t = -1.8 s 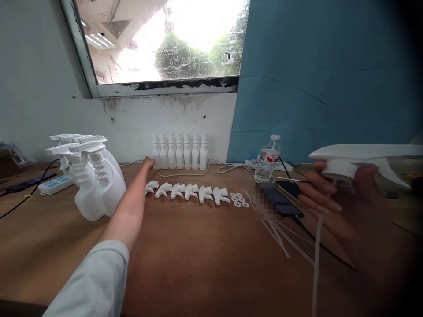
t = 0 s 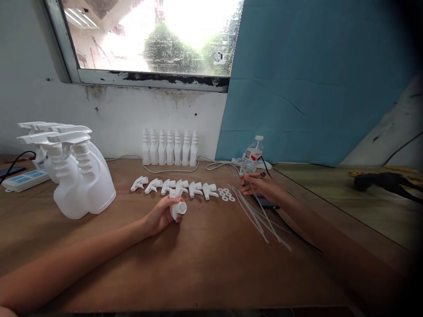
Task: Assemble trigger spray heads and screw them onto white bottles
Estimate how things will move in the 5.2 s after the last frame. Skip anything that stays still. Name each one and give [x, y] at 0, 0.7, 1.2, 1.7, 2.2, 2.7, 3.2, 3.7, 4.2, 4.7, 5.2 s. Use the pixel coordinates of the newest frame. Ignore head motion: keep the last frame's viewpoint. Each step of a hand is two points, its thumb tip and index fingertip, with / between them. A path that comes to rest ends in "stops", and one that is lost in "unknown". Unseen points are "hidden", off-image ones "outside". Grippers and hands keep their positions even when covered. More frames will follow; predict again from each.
white trigger spray head: [178, 209] [176, 210] [178, 212] [180, 215] [178, 212] [176, 211] [179, 213] [163, 202] [150, 192] [139, 201] [132, 205]
small screwdriver: hidden [226, 205] [214, 220] [212, 225] [210, 229] [206, 234] [209, 240] [246, 188] stops
white ring gasket: hidden hidden hidden hidden hidden [176, 212] [180, 212] [197, 210] [214, 208] [229, 207] [229, 207]
left hand: [181, 199]/[183, 202] [182, 198]/[181, 201] [185, 203]/[183, 203] [189, 210]/[185, 204] [185, 207]/[183, 206] [183, 205]/[182, 202] [184, 202]/[183, 204] [165, 199]/[164, 194] [155, 189]/[152, 181] [142, 193]/[138, 189] [141, 188]/[136, 193]
right hand: [243, 176]/[243, 178] [201, 200]/[207, 200] [198, 219]/[197, 216] [196, 226]/[199, 231] [197, 231]/[194, 232] [195, 231]/[189, 231] [196, 230]/[191, 230] [235, 191]/[239, 195] [231, 198]/[235, 204] stops

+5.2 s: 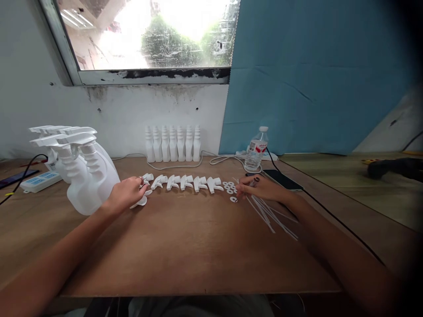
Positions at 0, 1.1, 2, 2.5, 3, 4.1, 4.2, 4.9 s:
white trigger spray head: [81, 140] [86, 135] [96, 121] [185, 154] [233, 113] [241, 117] [242, 116] [255, 134]
white plastic bottle: [104, 180] [107, 182] [120, 173] [194, 226] [201, 172] [207, 168] [207, 167] [182, 184]
small screwdriver: [250, 183] [253, 183] [239, 181] [200, 162] [244, 128] [258, 128] [258, 127] [271, 135]
left hand: [148, 184]/[143, 189] [99, 136]/[91, 128] [95, 116]/[98, 100] [185, 143]/[182, 135] [199, 162]/[202, 158] [200, 175]/[203, 163] [200, 175]/[203, 162] [175, 181]/[188, 182]
right hand: [236, 188]/[240, 198] [235, 188]/[238, 198] [222, 177]/[223, 190] [181, 180]/[185, 173] [222, 123]/[226, 128] [232, 127]/[244, 128] [232, 127]/[244, 128] [240, 160]/[237, 143]

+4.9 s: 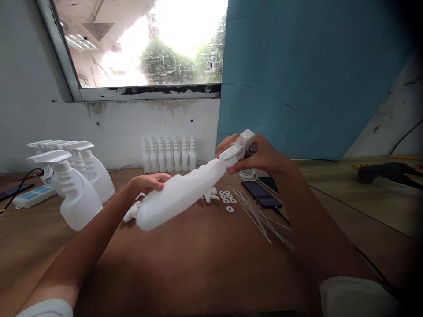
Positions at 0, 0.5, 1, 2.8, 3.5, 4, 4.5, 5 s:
white trigger spray head: [239, 147] [370, 82] [373, 63] [169, 231] [170, 216] [170, 219] stops
white plastic bottle: [175, 195] [170, 152] [188, 160] stops
small screwdriver: [253, 148] [387, 95] [410, 93] [266, 210] [247, 177] stops
thin translucent dip tube: hidden [253, 117] [291, 126] [265, 227] [267, 214] hidden hidden hidden
left hand: [168, 193]/[182, 193] [168, 156]/[166, 154] [184, 163]/[182, 161] [179, 215]/[176, 221] [167, 203]/[174, 210] stops
right hand: [228, 172]/[225, 155] [309, 114]/[328, 91] [326, 101]/[341, 88] [241, 200]/[261, 211] [240, 178]/[243, 184] [242, 179]/[244, 184] [241, 176]/[242, 180] [240, 176]/[241, 179]

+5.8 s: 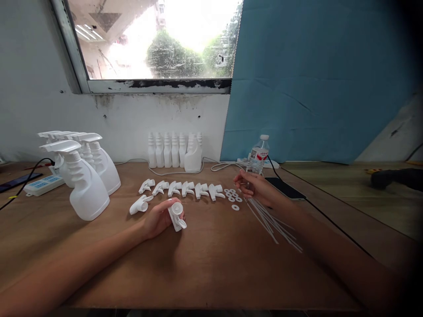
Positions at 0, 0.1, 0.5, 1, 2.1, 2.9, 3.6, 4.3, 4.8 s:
white trigger spray head: [177, 216] [177, 216] [177, 216] [177, 216] [189, 219] [184, 220] [183, 223] stops
small screwdriver: hidden hidden hidden hidden [227, 211] [213, 227] [224, 236] [224, 235] [226, 221]
white ring gasket: [178, 209] [178, 209] [178, 209] [178, 208] [192, 211] [189, 213] [187, 217] stops
left hand: [176, 201]/[182, 207] [176, 201]/[181, 208] [176, 200]/[181, 208] [176, 200]/[181, 208] [193, 204]/[194, 203] [191, 206]/[190, 206] [192, 208]/[189, 211] stops
right hand: [240, 171]/[236, 181] [238, 172]/[234, 182] [237, 175]/[233, 186] [238, 175]/[234, 187] [217, 207]/[213, 213] [215, 233]/[206, 233] [219, 233]/[210, 236] [219, 233]/[211, 239] [218, 217]/[214, 227]

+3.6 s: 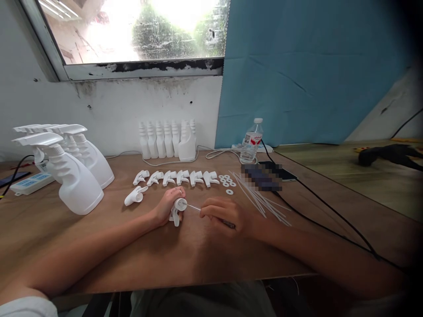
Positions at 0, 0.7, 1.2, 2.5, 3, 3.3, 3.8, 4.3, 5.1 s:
white trigger spray head: [178, 210] [175, 211] [177, 210] [178, 213] [179, 211] [179, 210] [180, 210] [181, 206] [165, 199]
small screwdriver: [217, 218] [216, 218] [218, 204] [216, 225] [240, 192] [223, 215] [234, 198] [245, 173] [247, 170]
white ring gasket: [181, 204] [180, 205] [182, 205] [184, 206] [197, 237] [197, 238] [230, 227] [242, 199] [236, 188]
left hand: [185, 195]/[183, 198] [184, 196]/[181, 201] [185, 198]/[183, 200] [189, 197]/[187, 200] [188, 197]/[185, 198] [187, 195]/[184, 197] [189, 195]/[184, 197] [185, 194]/[183, 190] [168, 197]/[169, 187]
right hand: [211, 216]/[203, 220] [212, 216]/[204, 222] [210, 201]/[207, 211] [195, 225]/[187, 214] [217, 187]/[213, 193] [204, 220]/[211, 230] [220, 208]/[231, 220] [233, 181]/[243, 191] [234, 168]/[238, 179]

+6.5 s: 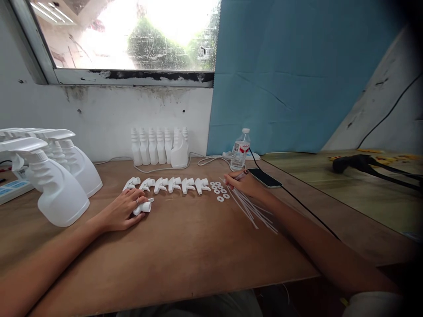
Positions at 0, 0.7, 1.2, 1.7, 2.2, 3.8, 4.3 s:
white trigger spray head: [25, 146] [25, 146] [28, 145] [204, 190] [219, 195] [241, 167] [196, 215]
white plastic bottle: [61, 195] [61, 195] [62, 194] [145, 187] [169, 178] [161, 153] [161, 155]
small screwdriver: [241, 175] [240, 172] [242, 172] [224, 186] [233, 179] [255, 163] [218, 205]
thin translucent dip tube: hidden hidden hidden hidden hidden [209, 136] [214, 152]
right hand: [225, 176]/[229, 187] [225, 166]/[217, 175] [220, 163]/[214, 179] [210, 181]/[197, 190] [211, 182]/[212, 186] [235, 163]/[240, 155] [199, 205]/[204, 204]

